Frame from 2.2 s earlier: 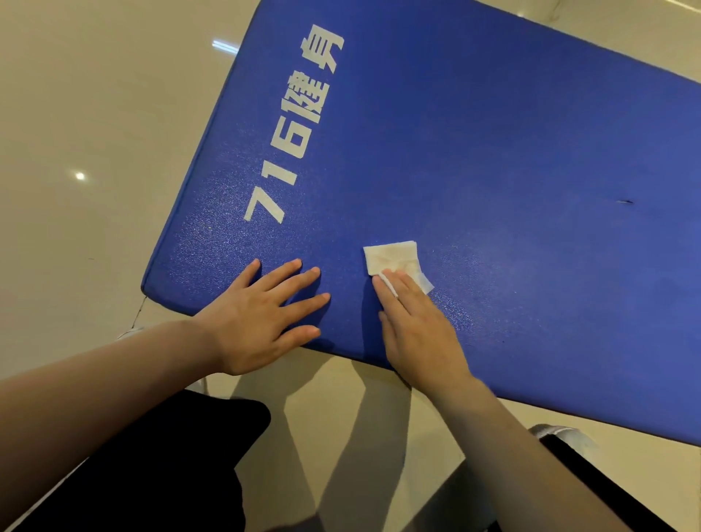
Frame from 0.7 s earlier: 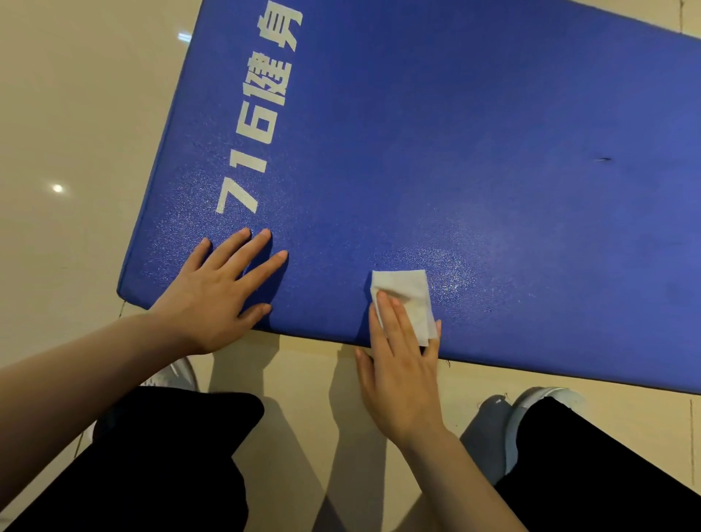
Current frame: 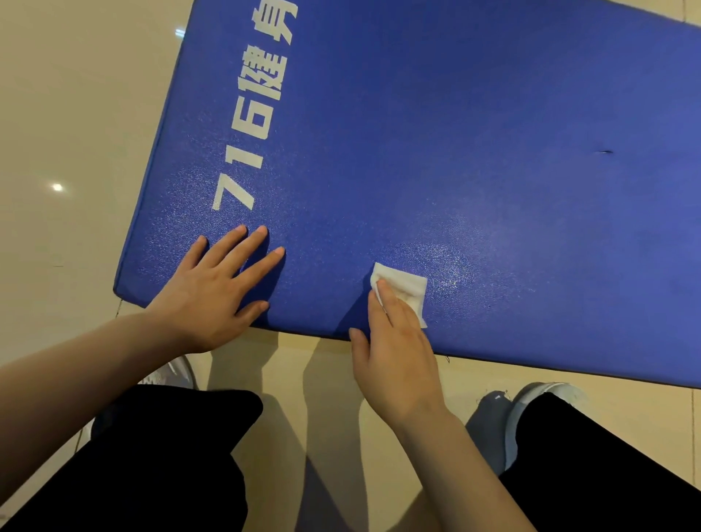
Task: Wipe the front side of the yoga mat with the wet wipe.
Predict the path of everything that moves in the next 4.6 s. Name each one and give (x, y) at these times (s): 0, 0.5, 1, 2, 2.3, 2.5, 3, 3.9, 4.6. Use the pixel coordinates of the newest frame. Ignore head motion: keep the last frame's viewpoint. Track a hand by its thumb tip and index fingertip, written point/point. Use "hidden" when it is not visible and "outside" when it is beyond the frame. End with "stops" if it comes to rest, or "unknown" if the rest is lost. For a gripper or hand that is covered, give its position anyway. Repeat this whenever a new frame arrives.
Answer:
white wet wipe: (399, 294) (478, 279) (499, 255) (324, 176) (442, 160) (355, 155) (345, 156) (347, 192) (423, 153)
left hand: (270, 299)/(274, 249) (270, 300)/(278, 249) (268, 299)/(272, 243) (273, 145)/(253, 108) (268, 149)/(247, 104) (268, 150)/(248, 104) (279, 157)/(275, 122) (343, 186)/(339, 181) (357, 211)/(352, 172)
right hand: (353, 319)/(372, 272) (417, 291)/(456, 265) (439, 256)/(479, 237) (269, 219)/(297, 176) (390, 176)/(434, 154) (291, 181)/(328, 165) (348, 192)/(332, 169) (368, 183)/(377, 182) (417, 165)/(452, 159)

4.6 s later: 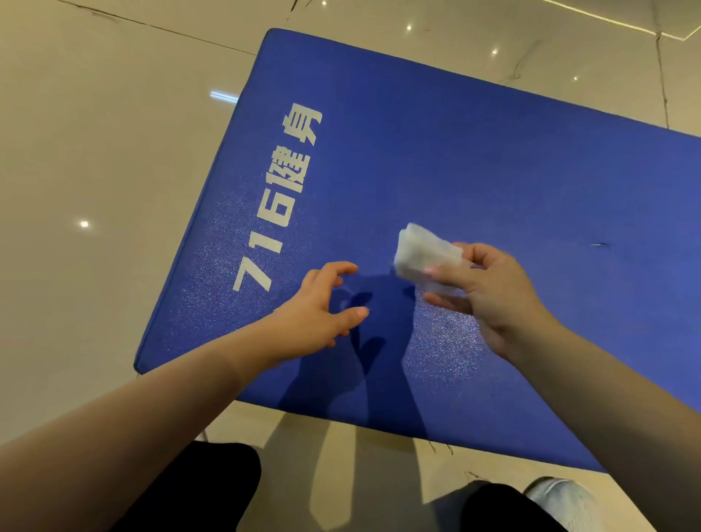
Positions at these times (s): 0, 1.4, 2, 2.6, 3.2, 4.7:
white wet wipe: (428, 260) (393, 267) (389, 263) (388, 320) (394, 232) (456, 142)
left hand: (366, 306)/(363, 269) (388, 265)/(388, 258) (379, 257)/(379, 257) (324, 260)/(312, 228) (300, 175)/(277, 153) (297, 181)/(273, 160)
right hand: (422, 269)/(454, 269) (394, 278)/(415, 277) (386, 282)/(385, 276) (386, 387)/(380, 346) (374, 273)/(378, 251) (427, 164)/(435, 149)

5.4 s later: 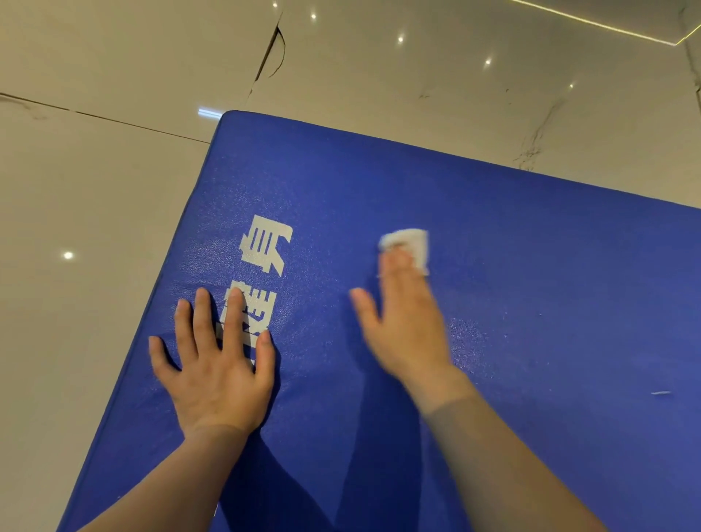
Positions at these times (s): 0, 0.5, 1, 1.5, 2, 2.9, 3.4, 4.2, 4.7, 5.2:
white wet wipe: (405, 251) (513, 220) (506, 204) (359, 159) (440, 156) (474, 169) (380, 154) (396, 174) (423, 163) (375, 157)
right hand: (354, 287)/(387, 246) (463, 225)/(496, 211) (458, 201)/(491, 194) (319, 184)/(345, 150) (443, 142)/(446, 156) (446, 191)/(461, 167) (377, 172)/(367, 151) (413, 181)/(411, 159) (385, 188)/(409, 152) (338, 183)/(352, 151)

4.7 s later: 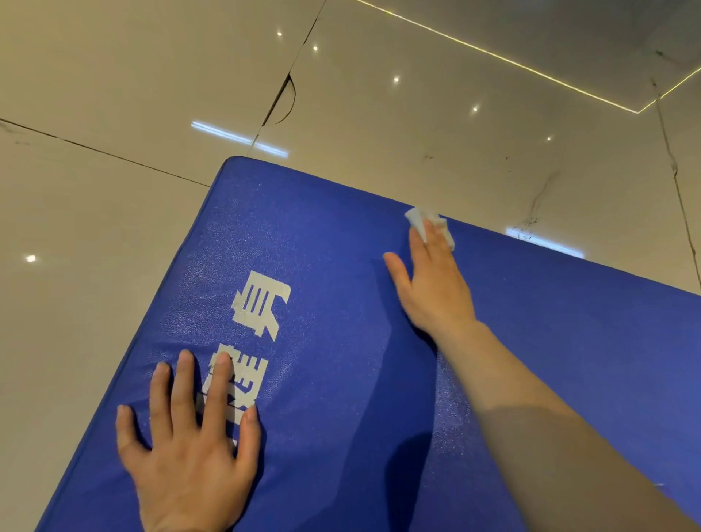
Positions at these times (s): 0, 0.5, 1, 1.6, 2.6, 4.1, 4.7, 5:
white wet wipe: (429, 229) (382, 220) (437, 245) (445, 503) outside outside outside outside
left hand: (239, 407)/(210, 356) (239, 406)/(208, 363) (246, 406)/(217, 358) (250, 406)/(226, 348) outside outside outside outside
right hand: (390, 252)/(415, 214) (343, 243)/(358, 209) (396, 275)/(432, 229) (440, 487)/(425, 504) outside outside outside outside

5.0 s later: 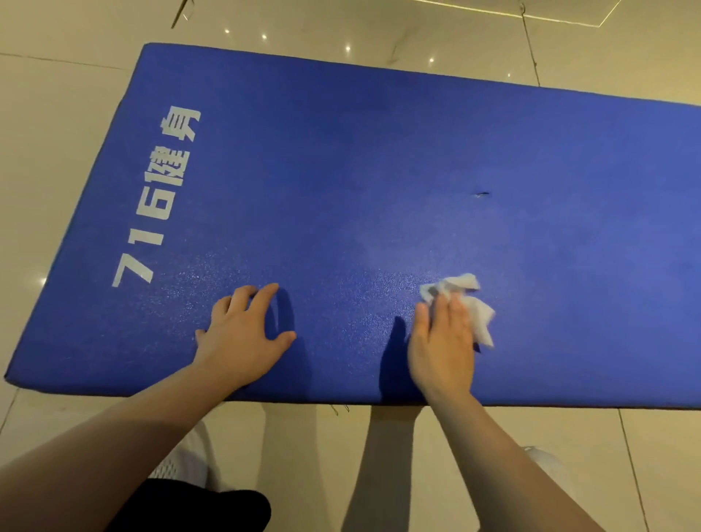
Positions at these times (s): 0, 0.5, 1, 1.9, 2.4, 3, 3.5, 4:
white wet wipe: (457, 304) (441, 255) (383, 226) (383, 341) (460, 371) (456, 267) (427, 209) (385, 179)
left hand: (296, 330)/(274, 279) (277, 340)/(277, 250) (275, 340)/(279, 249) (274, 338)/(278, 255) (288, 365)/(268, 291) (286, 317)/(273, 278) (276, 221)/(265, 197) (280, 166)/(261, 144)
right hand: (422, 303)/(430, 297) (397, 266)/(419, 250) (357, 246)/(365, 227) (337, 372)/(370, 338) (405, 375)/(442, 363) (409, 275)/(440, 260) (388, 219)/(408, 209) (357, 193)/(370, 180)

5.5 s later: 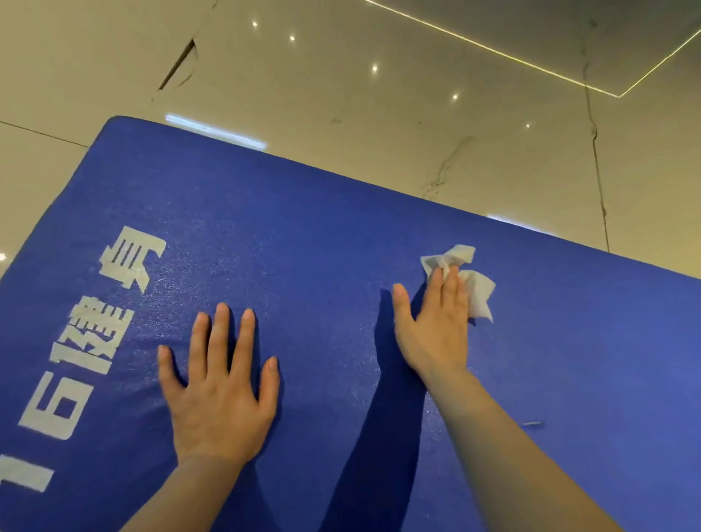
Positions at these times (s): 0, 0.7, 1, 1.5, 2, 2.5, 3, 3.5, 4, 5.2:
white wet wipe: (457, 279) (445, 227) (332, 236) (354, 292) (493, 369) (518, 460) (439, 517) outside outside outside
left hand: (266, 359)/(239, 315) (266, 361)/(242, 316) (267, 360)/(243, 317) (277, 352)/(250, 302) (261, 456)/(274, 368) outside outside outside outside outside
right hand: (399, 287)/(442, 264) (402, 225)/(430, 211) (306, 269)/(321, 230) (318, 328)/(333, 286) (439, 378)/(469, 350) (463, 467)/(491, 434) outside/(411, 486) outside outside outside

